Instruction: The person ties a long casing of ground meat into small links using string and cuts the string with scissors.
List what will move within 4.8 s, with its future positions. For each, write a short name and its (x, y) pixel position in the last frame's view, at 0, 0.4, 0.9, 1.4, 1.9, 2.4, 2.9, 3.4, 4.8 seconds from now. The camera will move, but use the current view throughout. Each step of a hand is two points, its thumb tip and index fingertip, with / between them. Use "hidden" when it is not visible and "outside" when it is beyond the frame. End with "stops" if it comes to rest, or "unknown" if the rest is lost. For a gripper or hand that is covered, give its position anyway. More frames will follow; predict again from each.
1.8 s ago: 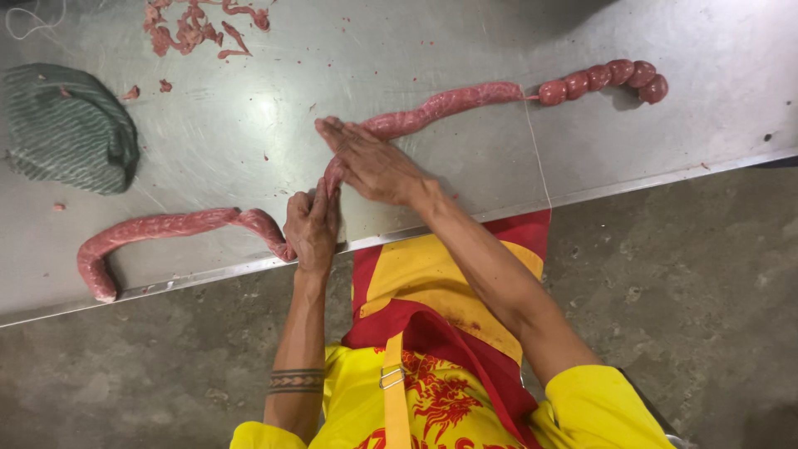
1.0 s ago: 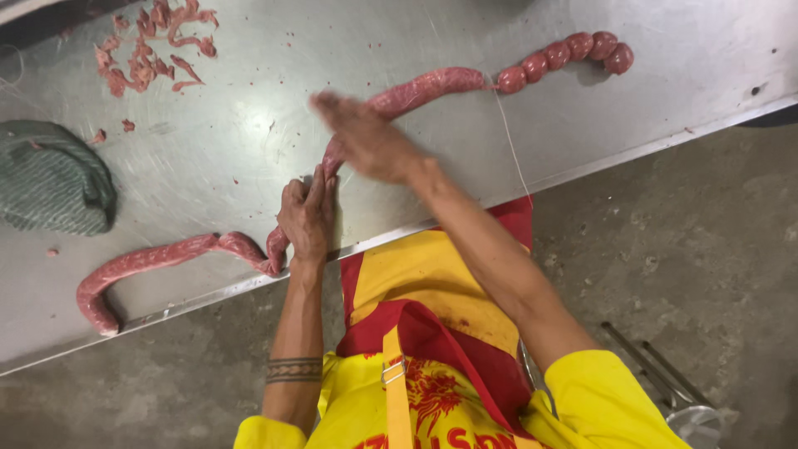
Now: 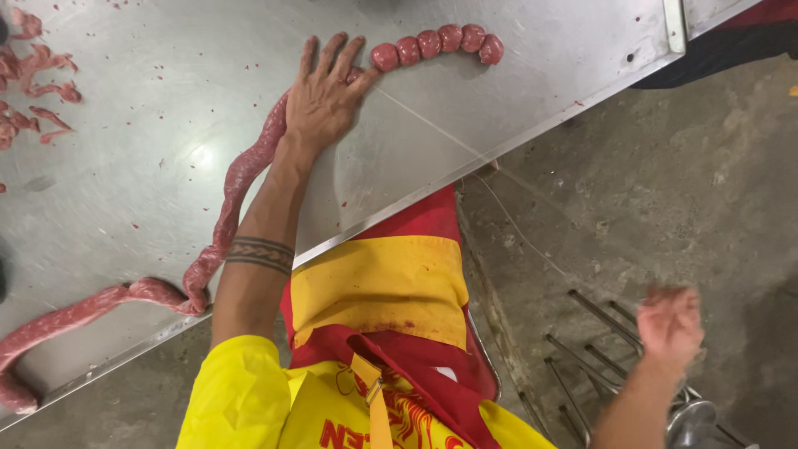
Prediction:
long meat-filled sausage casing: (212, 257) (226, 260) (208, 266) (229, 270) (207, 258) (222, 276) (206, 272) (203, 285) (207, 294)
chain of round sausage links: (439, 41) (439, 41) (439, 41) (439, 67) (410, 38) (403, 75) (364, 70) (383, 82) (351, 104)
thin white string: (493, 166) (458, 115) (462, 213) (450, 134) (454, 214) (431, 111) (426, 218) (432, 116) hidden
left hand: (354, 91)/(374, 67) (360, 105)/(344, 52) (341, 106)/(353, 83) (346, 135)/(325, 78) (312, 105)/(302, 70) (317, 146)/(283, 92) (276, 113)/(258, 94) (287, 152)/(263, 104) (267, 165)/(221, 137)
right hand: (667, 303)/(675, 284) (480, 85)/(493, 62) (583, 335)/(572, 321) (495, 81)/(507, 68) (591, 343)/(572, 322) (502, 81)/(527, 63) (563, 318)/(547, 307) (582, 120)/(596, 96) (311, 133)/(317, 123)

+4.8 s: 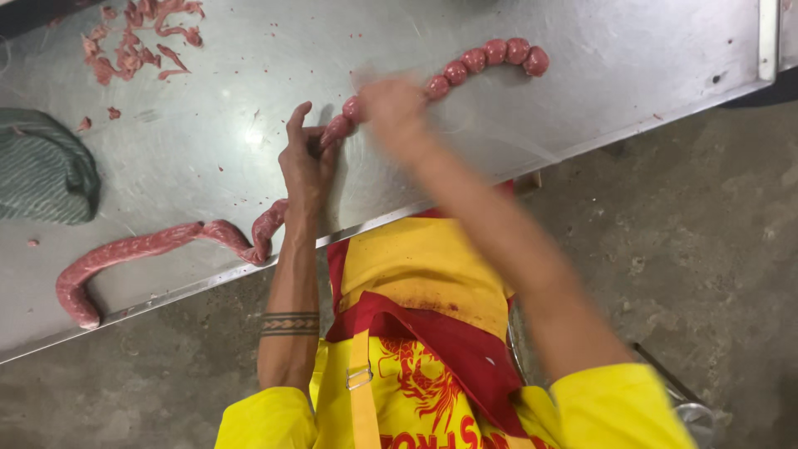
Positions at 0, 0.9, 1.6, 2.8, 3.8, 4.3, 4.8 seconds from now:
long meat-filled sausage casing: (258, 249) (225, 247) (231, 224) (203, 225) (201, 231) (215, 216) (190, 225)
chain of round sausage links: (439, 86) (418, 96) (430, 105) (426, 74) (428, 89) (451, 95) (416, 93)
thin white string: hidden (463, 144) (472, 245) (496, 162) (493, 259) (437, 133) (462, 231)
left hand: (335, 139)/(301, 105) (308, 172)/(274, 134) (322, 146)/(318, 131) (295, 106)/(301, 120) (312, 132)/(314, 128) (300, 130)/(291, 105) (305, 116)/(303, 88)
right hand: (376, 119)/(383, 111) (635, 127)/(654, 108) (634, 359)/(626, 341) (769, 283)/outside (639, 343)/(645, 308) (507, 81)/(518, 69) (629, 308)/(628, 306)

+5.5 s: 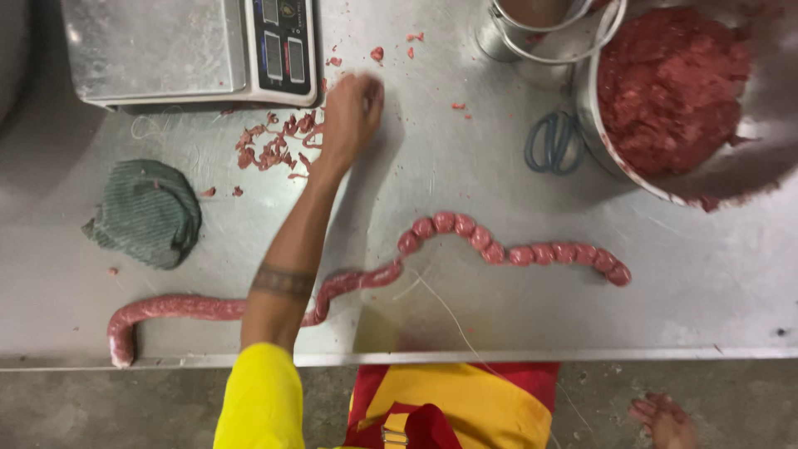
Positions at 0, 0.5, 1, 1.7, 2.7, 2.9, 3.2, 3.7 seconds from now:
long meat-filled sausage casing: (234, 309) (234, 309) (234, 309) (234, 309) (234, 309) (234, 309) (234, 309) (261, 297)
chain of round sausage links: (505, 256) (505, 256) (505, 256) (509, 229) (435, 149) stops
blue-gray handled scissors: (557, 128) (557, 128) (557, 128) (557, 128) (557, 128) (557, 128) (553, 127) (512, 251)
right hand: (633, 398)/(639, 393) (596, 389)/(600, 389) (616, 387)/(622, 385) (509, 228)/(510, 221) unknown

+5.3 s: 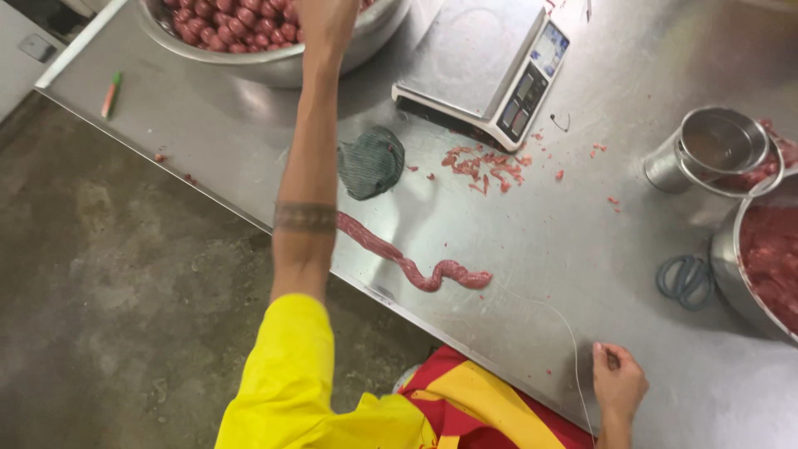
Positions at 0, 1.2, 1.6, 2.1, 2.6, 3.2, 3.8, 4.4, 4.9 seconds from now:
long meat-filled sausage casing: (384, 248) (545, 273) (603, 297) (592, 280) (599, 282) (607, 293) (591, 290) (597, 312) (585, 297)
thin white string: (571, 334) (531, 412) (566, 436) (539, 435) (567, 438) (546, 388) (571, 448) (574, 435) (574, 422)
blue-gray handled scissors: (692, 277) (692, 277) (692, 277) (692, 277) (692, 277) (692, 277) (692, 277) (692, 277) (696, 365)
left hand: (374, 12)/outside (601, 353)/(625, 345) outside/(607, 446) (571, 401)/(562, 401) (558, 386)/(550, 386) (574, 398)/(578, 379) (562, 388)/(548, 391) (560, 417)/(573, 395) (543, 382)/(542, 379)
right hand: (597, 341)/(602, 342) outside outside outside outside (558, 425)/(557, 403) outside (711, 362)/(716, 371) (660, 372)/(683, 388)

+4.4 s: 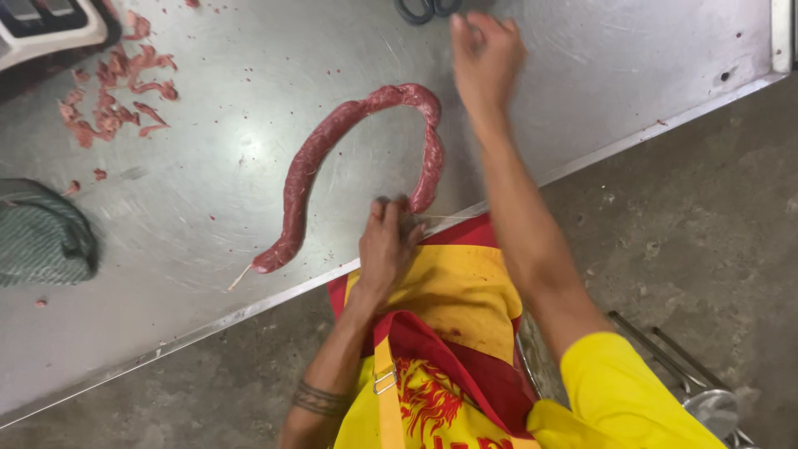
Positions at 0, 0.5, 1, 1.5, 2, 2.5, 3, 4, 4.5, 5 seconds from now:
long meat-filled sausage casing: (342, 117) (332, 107) (316, 108) (326, 121) (323, 99) (305, 221) (290, 112) (345, 153) stops
thin white string: (446, 217) (441, 204) (427, 202) (419, 202) (419, 202) (508, 196) (454, 183) (543, 143) (553, 161) (602, 159)
blue-gray handled scissors: (426, 7) (467, 28) (435, 261) (439, 152) outside stops
left hand: (419, 227)/(407, 202) (389, 215)/(388, 211) (377, 212)/(376, 212) (199, 134)/(195, 154) (283, 206)/(259, 209) (149, 211)/(127, 203) (196, 236)/(179, 225) (198, 172)/(182, 151) outside unknown
right hand: (456, 20)/(471, 19) (463, 63)/(489, 51) (462, 268)/(436, 291) (446, 189)/(448, 175) (381, 113)/(414, 70) (490, 154)/(482, 140) (442, 159)/(441, 128) (566, 149)/(564, 149) (579, 162)/(577, 160) (619, 169)/(627, 166)

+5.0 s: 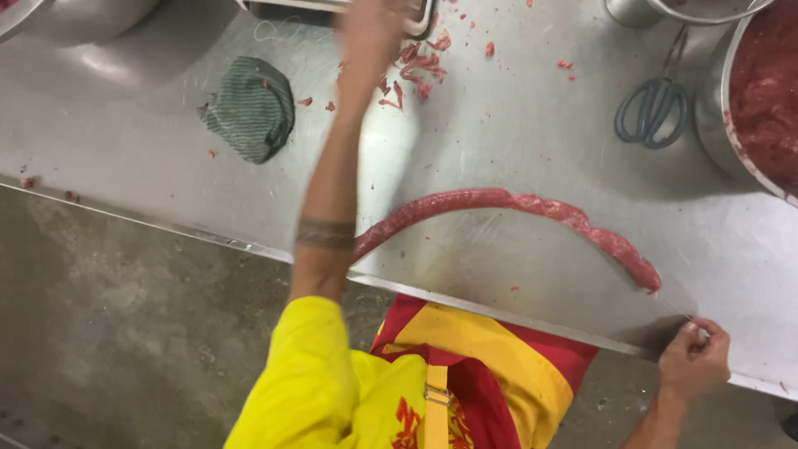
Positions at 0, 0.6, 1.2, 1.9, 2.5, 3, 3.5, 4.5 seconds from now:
long meat-filled sausage casing: (496, 198) (429, 146) (450, 132) (473, 137) (478, 133) (490, 135) (500, 139) (465, 159)
thin white string: (676, 309) (645, 227) stops
right hand: (687, 326)/(694, 327) (578, 184)/(590, 162) (568, 182)/(589, 159) (414, 154)/(429, 115) (417, 161)/(431, 120) (471, 144)/(491, 107) (618, 176)/(630, 161) (572, 173)/(595, 138)

